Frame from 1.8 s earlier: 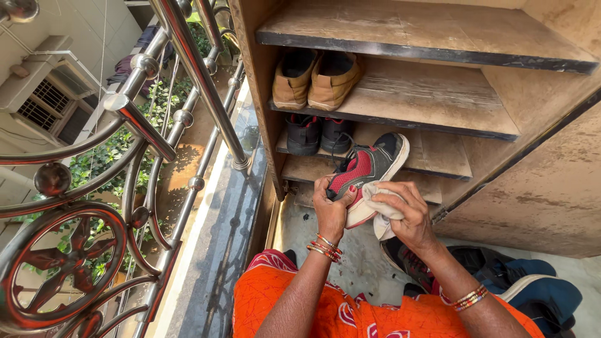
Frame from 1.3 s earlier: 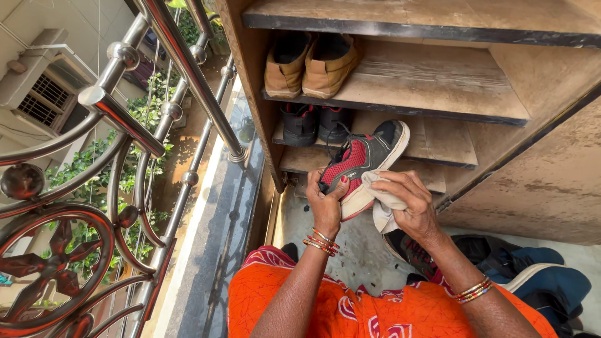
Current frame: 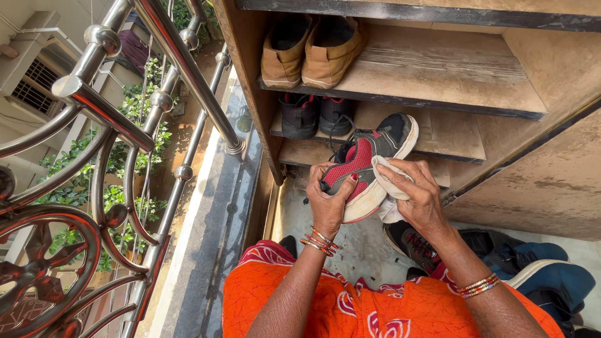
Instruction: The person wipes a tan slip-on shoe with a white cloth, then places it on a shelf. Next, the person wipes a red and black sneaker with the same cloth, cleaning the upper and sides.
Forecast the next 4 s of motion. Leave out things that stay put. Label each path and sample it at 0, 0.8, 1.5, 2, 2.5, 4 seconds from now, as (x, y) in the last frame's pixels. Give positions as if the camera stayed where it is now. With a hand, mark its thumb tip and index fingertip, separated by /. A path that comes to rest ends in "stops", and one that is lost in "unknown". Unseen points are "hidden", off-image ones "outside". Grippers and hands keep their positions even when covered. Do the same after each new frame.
red and black sneaker: (370, 164) (381, 177) (381, 178) (383, 182) (390, 187) (385, 175)
white cloth: (390, 184) (395, 169) (389, 170) (383, 180) (405, 169) (407, 183)
left hand: (354, 179)/(342, 173) (371, 197)/(366, 189) (368, 203)/(362, 184) (368, 209)/(362, 185) (391, 202)/(392, 189) (375, 177)/(384, 173)
right hand: (392, 186)/(378, 166) (400, 181)/(384, 156) (398, 181)/(378, 156) (389, 187)/(372, 167) (402, 178)/(400, 150) (411, 190)/(400, 161)

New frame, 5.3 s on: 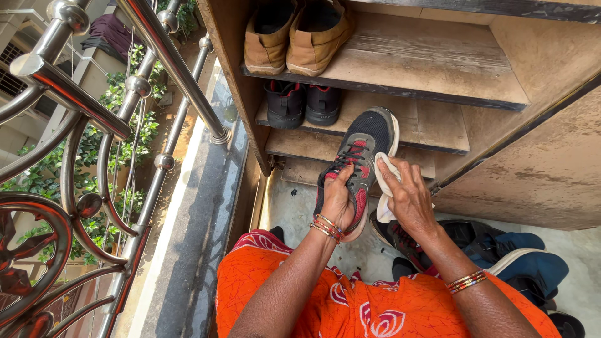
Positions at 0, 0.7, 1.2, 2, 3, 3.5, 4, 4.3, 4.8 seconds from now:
red and black sneaker: (361, 169) (368, 175) (371, 170) (377, 172) (371, 173) (375, 173) (384, 176) (370, 171) (378, 175)
white cloth: (385, 183) (392, 174) (400, 171) (415, 164) (403, 181) (410, 177) (425, 168) (404, 184) (413, 176)
left hand: (351, 165)/(358, 161) (354, 170)/(363, 166) (350, 166)/(364, 163) (355, 169)/(367, 168) (349, 169)/(362, 166) (354, 168)/(367, 167) (362, 171)/(375, 171) (351, 167)/(364, 164) (359, 172)/(370, 170)
right hand: (391, 191)/(379, 160) (396, 185)/(386, 151) (396, 186)/(392, 152) (415, 167)/(411, 141) (402, 188)/(393, 166) (404, 176)/(400, 161) (424, 169)/(421, 151) (405, 188)/(395, 167) (411, 172)/(410, 155)

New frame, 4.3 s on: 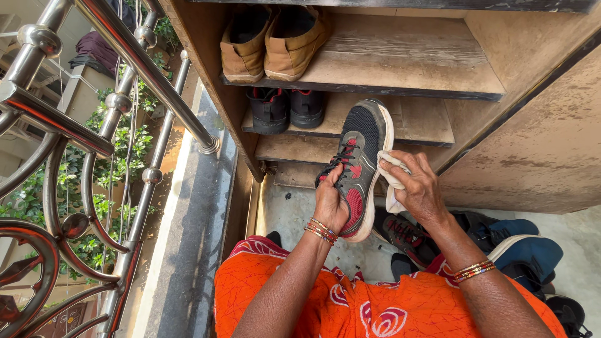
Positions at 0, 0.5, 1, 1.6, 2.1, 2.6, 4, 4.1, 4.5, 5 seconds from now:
white cloth: (392, 178) (400, 171) (404, 166) (398, 167) (397, 172) (397, 174) (398, 171) (397, 172) (403, 169) (392, 174)
left hand: (339, 165)/(352, 161) (348, 169)/(358, 167) (354, 174)/(364, 169) (362, 177)/(369, 174) (366, 176)/(371, 183) (365, 175)/(361, 194) (374, 184)/(368, 195) (370, 180)/(359, 197) (379, 192)/(362, 204) (375, 186)/(359, 200)
right hand: (394, 182)/(381, 163) (398, 166)/(395, 150) (403, 162)/(404, 141) (401, 168)/(393, 145) (400, 172)/(392, 152) (400, 172)/(388, 150) (405, 174)/(389, 150) (403, 176)/(389, 152) (404, 170)/(395, 147) (395, 174)/(383, 151)

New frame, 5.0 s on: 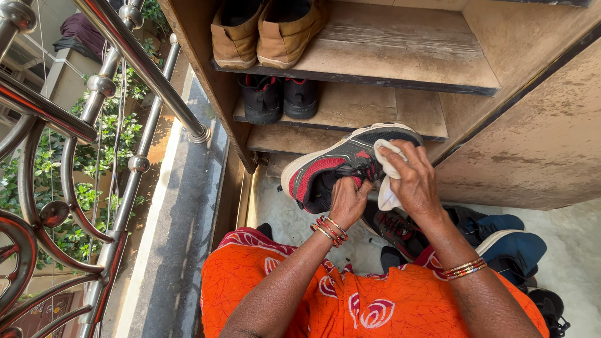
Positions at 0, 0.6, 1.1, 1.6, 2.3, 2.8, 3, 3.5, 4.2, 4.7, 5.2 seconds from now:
red and black sneaker: (350, 165) (350, 166) (350, 166) (349, 162) (363, 163) (346, 161) (344, 161) (341, 159) stops
white cloth: (388, 170) (394, 166) (392, 168) (393, 164) (390, 158) (375, 172) (381, 169) (369, 181) (368, 182) (389, 169) (379, 170)
left hand: (371, 182)/(354, 196) (372, 184)/(355, 199) (372, 184)/(358, 196) (373, 180)/(358, 194) (350, 169)/(360, 168) (368, 183)/(367, 167) (370, 186)/(370, 167) (368, 182)/(369, 165) (364, 181)/(366, 167) (366, 167)/(361, 154) (363, 175)/(362, 162)
right hand: (392, 171)/(380, 147) (396, 162)/(387, 143) (396, 165)/(385, 145) (395, 160)/(386, 140) (390, 158)/(381, 138) (373, 168)/(365, 149) (378, 164)/(371, 144) (368, 180)/(356, 161) (366, 184)/(353, 164) (386, 161)/(382, 139) (377, 165)/(369, 147)

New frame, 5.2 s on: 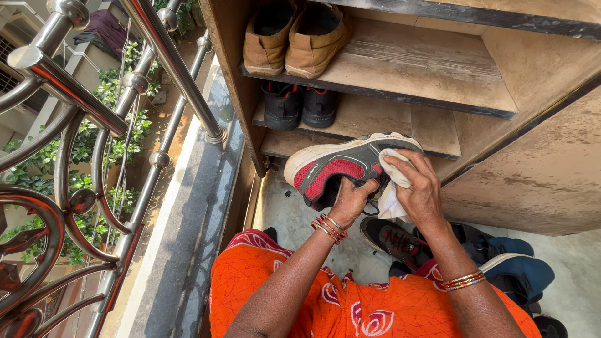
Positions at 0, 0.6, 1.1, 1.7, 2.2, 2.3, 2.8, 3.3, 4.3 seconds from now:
red and black sneaker: (351, 167) (354, 170) (354, 171) (355, 171) (355, 171) (360, 173) (354, 170) (361, 167) (354, 151)
white cloth: (393, 179) (392, 180) (390, 184) (393, 185) (395, 185) (398, 185) (396, 185) (396, 186) (401, 163)
left hand: (376, 183)/(375, 170) (379, 185)/(376, 174) (386, 194)/(378, 181) (386, 198)/(381, 190) (384, 197)/(379, 186) (387, 204)/(382, 191) (383, 195)/(381, 186) (380, 179)/(376, 182) (380, 165)/(381, 161)
right hand: (391, 175)/(385, 156) (395, 177)/(385, 155) (394, 180)/(378, 160) (396, 181)/(380, 159) (398, 182)/(384, 162) (401, 183)/(387, 161) (399, 185)/(387, 164) (395, 184)/(383, 166) (409, 163)/(393, 141)

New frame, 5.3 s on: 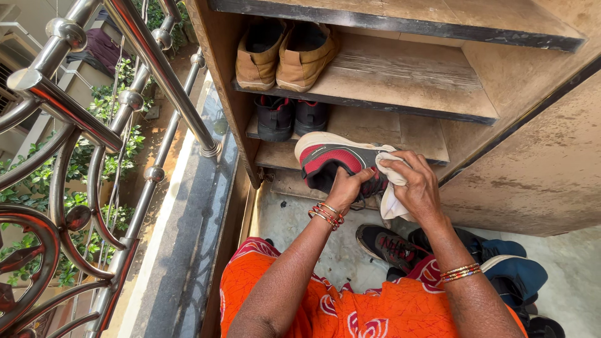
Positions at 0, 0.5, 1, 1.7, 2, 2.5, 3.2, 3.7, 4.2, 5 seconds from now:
red and black sneaker: (349, 163) (348, 162) (348, 162) (349, 164) (362, 180) (360, 176) (369, 182) (357, 170) (365, 181) (367, 184)
white cloth: (392, 181) (382, 185) (378, 188) (379, 191) (382, 188) (381, 189) (393, 192) (387, 195) stops
left hand: (373, 168)/(377, 167) (377, 180)/(363, 175) (374, 177)/(361, 174) (376, 186)/(365, 177) (381, 204)/(374, 194) (380, 199)/(368, 190) (386, 202)/(369, 193) (379, 193)/(364, 185) (383, 197)/(369, 193) (381, 183)/(366, 184)
right hand: (395, 176)/(382, 160) (379, 184)/(370, 165) (375, 190)/(362, 172) (372, 192)/(363, 176) (380, 185)/(368, 169) (380, 187)/(369, 170) (390, 190)/(381, 167) (384, 191)/(372, 176) (385, 190)/(376, 171) (385, 183)/(382, 163)

